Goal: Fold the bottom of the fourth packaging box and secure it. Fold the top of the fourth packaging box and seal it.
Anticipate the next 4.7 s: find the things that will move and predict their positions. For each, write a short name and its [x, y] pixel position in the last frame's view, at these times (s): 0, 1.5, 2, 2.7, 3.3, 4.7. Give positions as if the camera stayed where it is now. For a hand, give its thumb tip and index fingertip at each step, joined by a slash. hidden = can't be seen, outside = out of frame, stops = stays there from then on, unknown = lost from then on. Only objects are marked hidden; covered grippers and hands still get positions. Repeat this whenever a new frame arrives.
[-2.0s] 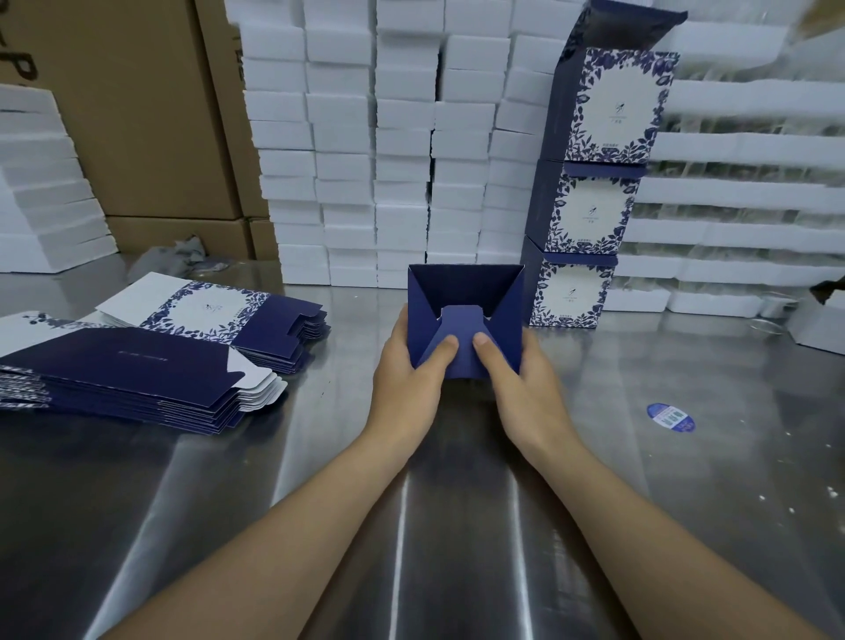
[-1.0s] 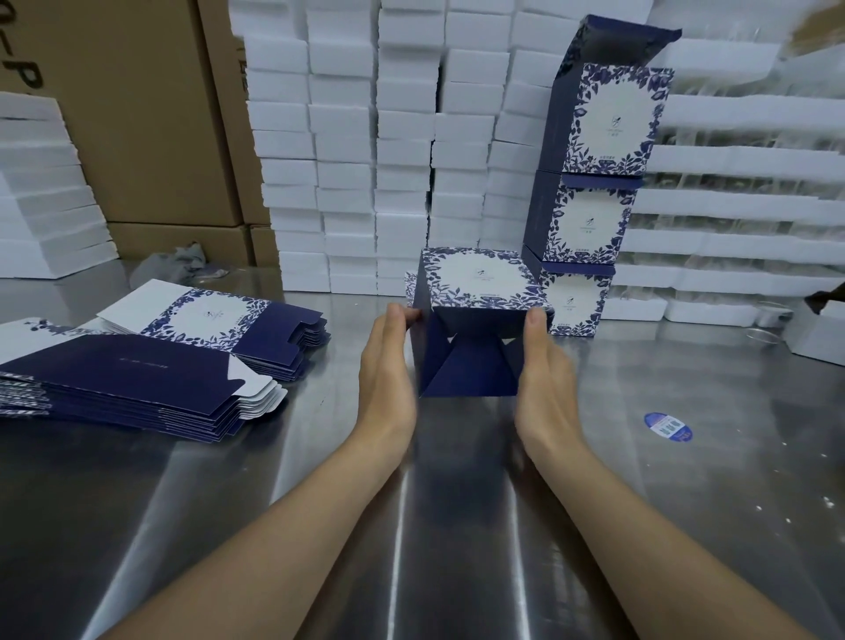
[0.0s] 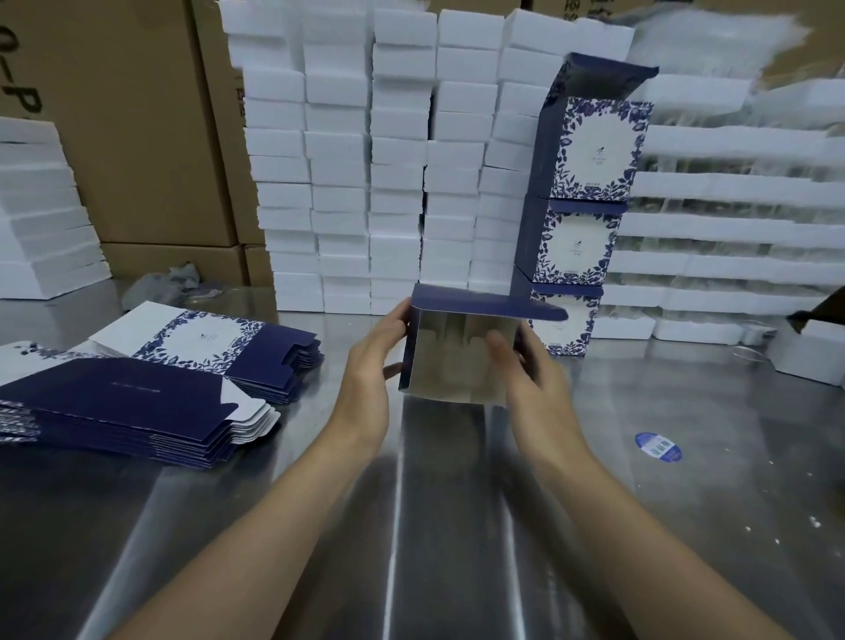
navy floral packaging box: [462, 346] [475, 350] [505, 352] [512, 360] [506, 333] [493, 362]
left hand: [397, 322]/[421, 296] [390, 308]/[405, 325] [425, 318]/[444, 324] [436, 335]/[445, 329] [471, 353]/[466, 313] [450, 388]/[453, 330]
right hand: [492, 332]/[489, 310] [452, 390]/[437, 379] [480, 382]/[459, 396] [501, 367]/[484, 351] [476, 348]/[486, 267] [469, 406]/[463, 369]

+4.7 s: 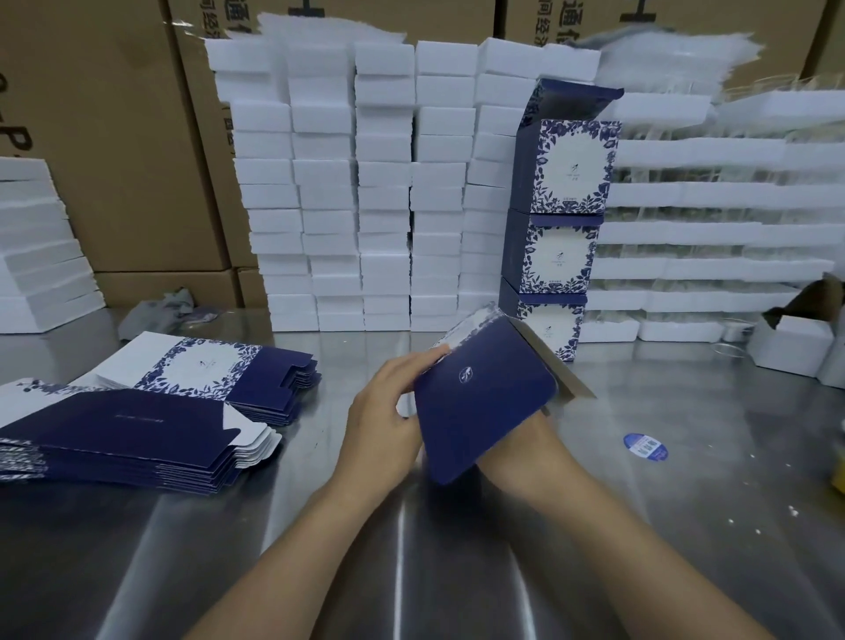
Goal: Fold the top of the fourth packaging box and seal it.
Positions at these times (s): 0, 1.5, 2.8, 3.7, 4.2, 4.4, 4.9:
navy floral packaging box: [483, 376] [463, 351] [450, 349] [442, 349] [435, 343] [433, 342] [414, 343]
left hand: [444, 403]/[444, 347] [422, 385]/[463, 419] [423, 391]/[438, 435] [405, 391]/[435, 407] [402, 391]/[433, 402] [401, 391]/[434, 398] [375, 385]/[386, 386]
right hand: [463, 419]/[455, 384] [457, 391]/[435, 426] [440, 414]/[447, 438] [445, 407]/[440, 431] [456, 404]/[445, 427] [458, 405]/[445, 428] [454, 397]/[449, 397]

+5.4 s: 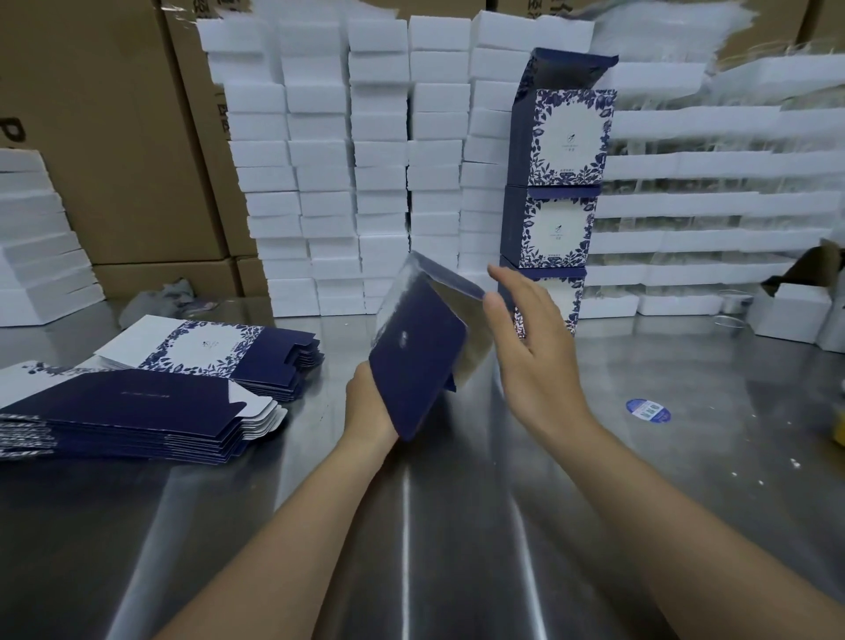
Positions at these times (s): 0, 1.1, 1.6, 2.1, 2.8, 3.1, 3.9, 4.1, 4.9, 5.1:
navy floral packaging box: [430, 330] [476, 317] [493, 309] [470, 306] [477, 267] [459, 281] [455, 284] [451, 272] [441, 272] [445, 264]
left hand: [408, 394]/[407, 390] [449, 300]/[449, 327] [533, 360]/[470, 297] [471, 337]/[434, 286] [478, 329]/[517, 356] [438, 340]/[485, 360] [449, 360]/[493, 366] [442, 354]/[490, 363] [445, 347]/[476, 383] [444, 346]/[480, 380]
right hand: [495, 294]/[491, 270] [481, 306]/[513, 258] [517, 279]/[524, 294] [510, 317]/[501, 321] [491, 318]/[467, 356] [467, 326]/[461, 370] [497, 343]/[504, 364] [492, 347]/[501, 359] [462, 349]/[470, 372] [458, 352]/[468, 377]

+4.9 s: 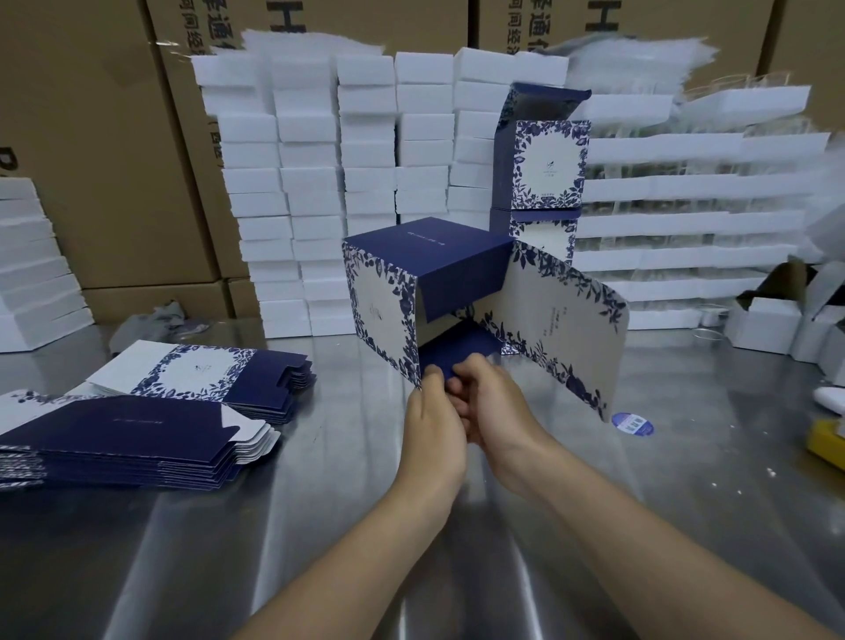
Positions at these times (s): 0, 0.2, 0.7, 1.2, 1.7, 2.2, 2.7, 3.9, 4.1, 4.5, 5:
navy floral packaging box: [429, 296] [433, 289] [445, 288] [440, 294] [428, 304] [436, 366] [444, 344] [439, 379] [442, 386] stops
left hand: [434, 368]/[465, 402] [433, 367]/[468, 399] [445, 356]/[416, 338] [423, 358]/[441, 369] [402, 342]/[403, 331] [396, 352]/[360, 336] [351, 295]/[392, 295] [422, 359]/[413, 331] [427, 359]/[422, 334] [430, 357]/[431, 345] [439, 358]/[442, 347]
right hand: [451, 370]/[459, 392] [447, 373]/[456, 397] [459, 370]/[463, 401] [438, 387]/[441, 411] [414, 373]/[412, 415] [483, 371]/[492, 323] [496, 313]/[483, 327] [454, 365]/[460, 341] [452, 365]/[451, 349] stops

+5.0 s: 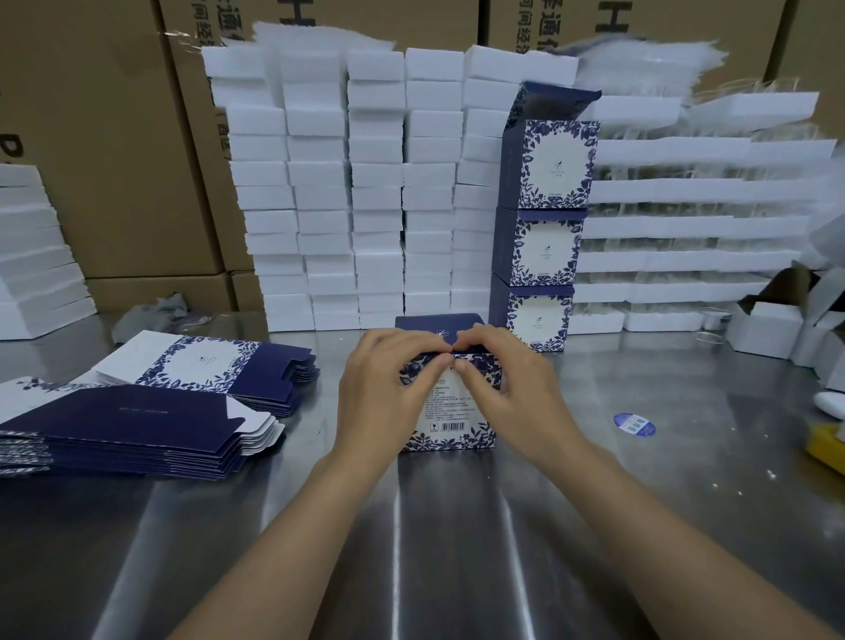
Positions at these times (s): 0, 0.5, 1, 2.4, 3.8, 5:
navy floral packaging box: [446, 383] [443, 381] [444, 379] [444, 348] [447, 366] [448, 365]
left hand: [446, 354]/[448, 344] [438, 356]/[439, 343] [429, 352]/[431, 339] [408, 355]/[385, 288] [429, 367]/[432, 353] [428, 370]/[423, 347]
right hand: [460, 359]/[455, 347] [465, 355]/[462, 343] [471, 357]/[467, 347] [486, 361]/[492, 302] [462, 370]/[463, 351] [479, 368]/[474, 349]

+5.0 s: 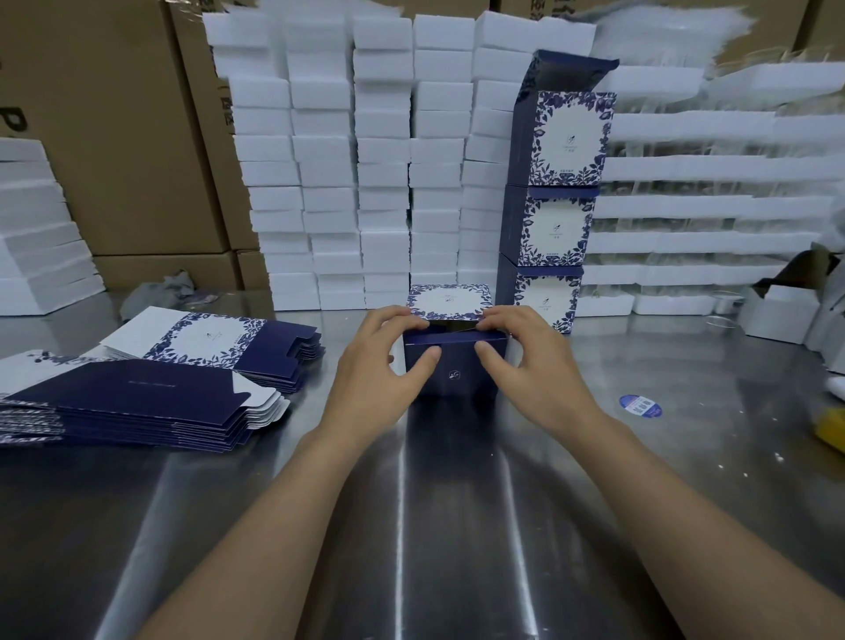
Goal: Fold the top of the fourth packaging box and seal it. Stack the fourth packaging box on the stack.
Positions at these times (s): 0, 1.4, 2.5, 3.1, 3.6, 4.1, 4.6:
navy floral packaging box: [453, 343] [398, 343] [482, 334] [465, 342] [461, 336] [470, 296] [479, 293]
left hand: [433, 348]/[428, 324] [351, 279]/[356, 248] [443, 394]/[454, 362] [420, 372]/[448, 304] [461, 354]/[439, 302] [453, 304]/[447, 269] [363, 294]/[371, 245]
right hand: [484, 347]/[480, 328] [434, 349]/[426, 323] [467, 377]/[517, 299] [441, 396]/[497, 308] [472, 383]/[513, 296] [493, 384]/[518, 314] [495, 379]/[527, 314]

